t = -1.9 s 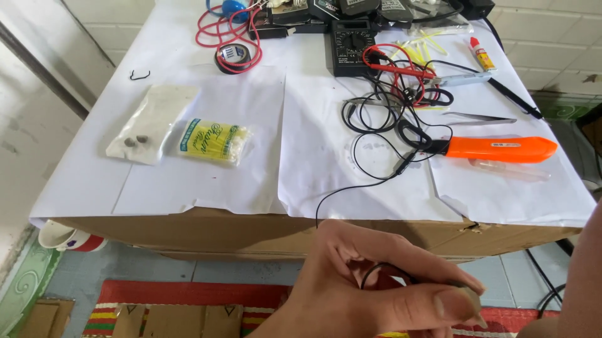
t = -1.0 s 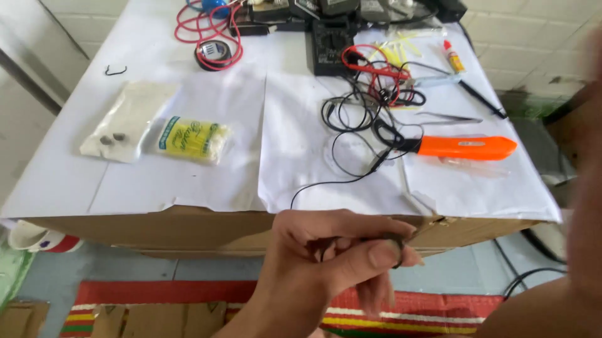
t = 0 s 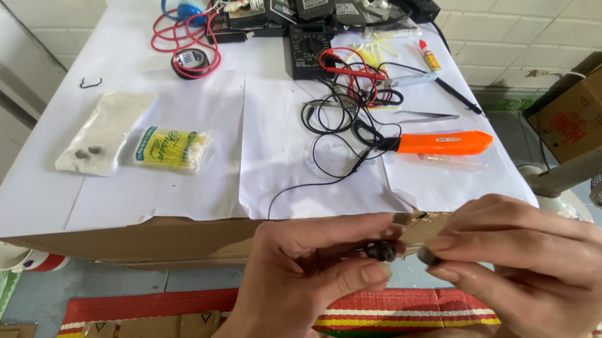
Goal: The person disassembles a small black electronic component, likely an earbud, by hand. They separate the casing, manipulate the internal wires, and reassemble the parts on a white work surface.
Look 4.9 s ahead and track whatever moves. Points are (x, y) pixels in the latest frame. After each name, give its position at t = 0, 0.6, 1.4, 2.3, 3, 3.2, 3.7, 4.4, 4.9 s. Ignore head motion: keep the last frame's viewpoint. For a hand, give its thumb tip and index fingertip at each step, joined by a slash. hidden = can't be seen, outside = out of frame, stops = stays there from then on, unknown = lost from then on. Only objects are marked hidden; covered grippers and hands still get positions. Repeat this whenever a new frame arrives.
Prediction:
black wired earbud: (380, 251) (378, 241) (393, 256) (371, 252) (369, 255) (379, 256) (383, 257) (377, 253) (376, 254)
gray silicone ear tip: (426, 255) (409, 263) (388, 236) (376, 236) (370, 240) (381, 238) (391, 249) (398, 246) (388, 257)
left hand: (381, 278)/(393, 225) (365, 252)/(373, 211) (373, 260)/(370, 248) (357, 244)/(352, 239) (361, 246)/(354, 242) (367, 253)/(362, 242) (382, 274)/(371, 248) (365, 243)/(371, 251) (369, 249)/(368, 255)
right hand: (435, 273)/(447, 242) (411, 281)/(425, 251) (405, 245)/(392, 233) (393, 240)/(379, 224) (377, 254)/(379, 233) (387, 253)/(387, 233) (398, 265)/(402, 242) (404, 260)/(406, 234) (397, 265)/(392, 243)

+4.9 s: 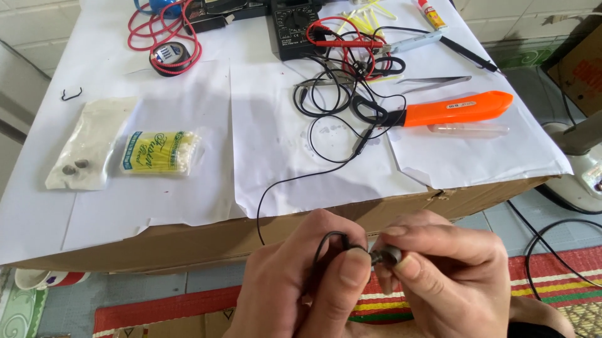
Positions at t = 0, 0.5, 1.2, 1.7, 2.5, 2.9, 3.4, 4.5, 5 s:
black wired earbud: (373, 257) (372, 251) (321, 255) (329, 292) (320, 285) (312, 295) (318, 295) (332, 257) (339, 250)
gray silicone ear tip: (390, 255) (386, 254) (346, 247) (360, 284) (346, 283) (342, 292) (347, 299) (342, 269) (340, 258)
left hand: (362, 255)/(366, 258) (363, 253)/(367, 255) (301, 233)/(339, 243) (306, 258)/(348, 271) (297, 253)/(338, 258) (292, 268)/(335, 281) (297, 265)/(341, 282) (315, 235)/(353, 254) (316, 232)/(353, 243)
right hand: (401, 264)/(394, 240) (390, 269)/(389, 242) (353, 267)/(356, 234) (377, 310)/(384, 286) (359, 303)/(370, 285) (344, 311)/(368, 289) (343, 323)/(363, 295) (348, 298)/(368, 286) (345, 282)/(357, 263)

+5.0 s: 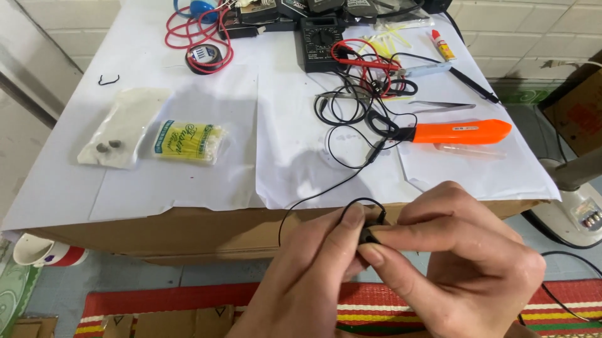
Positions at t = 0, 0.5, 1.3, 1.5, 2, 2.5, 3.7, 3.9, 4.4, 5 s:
black wired earbud: (365, 233) (378, 245) (360, 209) (348, 201) (333, 191) (334, 192) (332, 197) (337, 195) (367, 199) (385, 219)
gray silicone ear tip: (370, 237) (380, 258) (361, 226) (351, 219) (346, 215) (349, 216) (347, 223) (352, 225) (400, 220) (403, 240)
left hand: (348, 214)/(375, 230) (373, 249)/(373, 250) (347, 197)/(383, 227) (329, 201)/(372, 220) (316, 194)/(356, 207) (322, 193)/(353, 206) (324, 199)/(358, 211) (333, 198)/(366, 212) (358, 202)/(379, 192) (379, 223)/(386, 210)
right hand: (372, 257)/(385, 241) (377, 272)/(399, 255) (395, 265)/(397, 245) (382, 268)/(372, 246) (369, 241)/(363, 232) (370, 240)/(360, 227) (365, 258)/(359, 245) (366, 259)/(366, 241) (413, 237)/(404, 223) (411, 259)/(416, 246)

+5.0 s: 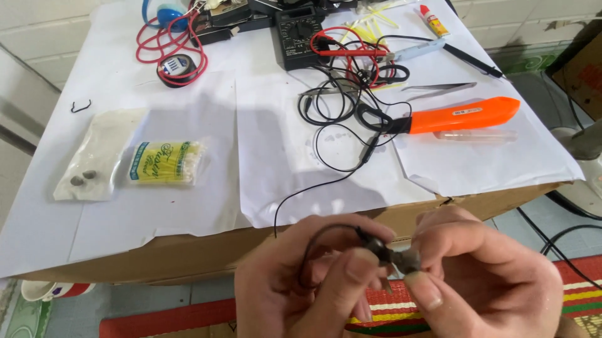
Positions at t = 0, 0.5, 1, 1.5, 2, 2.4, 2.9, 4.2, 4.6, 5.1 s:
black wired earbud: (378, 250) (399, 269) (405, 271) (407, 264) (400, 259) (393, 246) (396, 247) (426, 305) (436, 315) outside
gray silicone ear tip: (407, 261) (423, 268) (421, 273) (424, 266) (438, 283) (405, 267) (417, 250) (434, 281) (432, 283) (452, 335)
left hand: (370, 259)/(380, 236) (397, 289)/(395, 260) (403, 287)/(401, 256) (394, 275)/(402, 249) (385, 266)/(396, 238) (386, 258)/(391, 239) (395, 264)/(397, 242) (435, 326)/(426, 302) (429, 323)/(440, 320) outside
right hand: (420, 284)/(423, 270) (419, 282)/(447, 266) (425, 307)/(447, 268) (412, 295)/(440, 285) (463, 278)/(441, 275) (419, 264)/(407, 260) (433, 258)/(433, 248) (458, 276)/(454, 272) (455, 273)/(446, 268) (478, 327)/(458, 317)

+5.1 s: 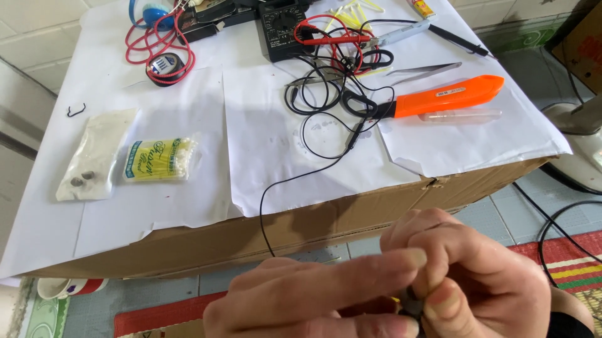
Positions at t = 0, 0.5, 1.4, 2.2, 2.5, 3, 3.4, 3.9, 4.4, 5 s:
black wired earbud: (408, 318) (403, 327) (370, 327) (187, 312) outside outside outside (267, 319) (278, 243) (276, 213)
gray silicone ear tip: (411, 301) (394, 299) (386, 293) (225, 262) (257, 283) (288, 279) (286, 286) (307, 265) (302, 223) (348, 194)
left hand: outside (405, 329)/outside (402, 291)/(356, 333) (204, 304)/(162, 318) outside outside (214, 336)/outside outside (285, 263)/(259, 262) (269, 221)/(294, 194)
right hand: (430, 291)/(421, 286) (401, 275)/(396, 280) (405, 282)/(401, 297) (243, 242)/(242, 260) (264, 271)/(279, 295) (303, 285)/(324, 290) (295, 279)/(304, 287) (340, 270)/(321, 237) (315, 243)/(306, 211) (348, 214)/(361, 192)

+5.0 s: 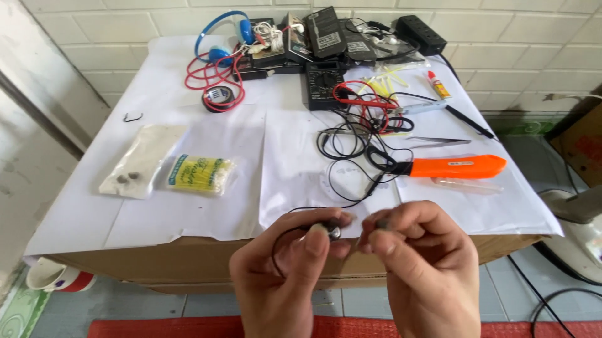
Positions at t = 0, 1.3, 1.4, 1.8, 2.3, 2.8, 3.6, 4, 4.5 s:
black wired earbud: (329, 230) (350, 239) (353, 240) (362, 243) (377, 253) (390, 261) (390, 269) (396, 271) (393, 263)
gray silicone ear tip: (382, 225) (408, 245) (407, 247) (434, 234) (408, 248) (417, 257) (398, 253) stops
left hand: (327, 234)/(343, 217) (345, 246)/(354, 225) (350, 249)/(357, 227) (363, 259)/(366, 233) (368, 263)/(368, 238) (384, 278)/(380, 248) (389, 287)/(384, 243) (392, 288)/(386, 249) (385, 279)/(387, 254)
right hand: (380, 242)/(393, 226) (418, 256)/(415, 228) (416, 257)/(421, 234) (436, 247)/(433, 225) (402, 266)/(422, 256) (427, 265)/(419, 248) (413, 251)/(395, 244) (406, 251)/(397, 248) (407, 251)/(401, 245)

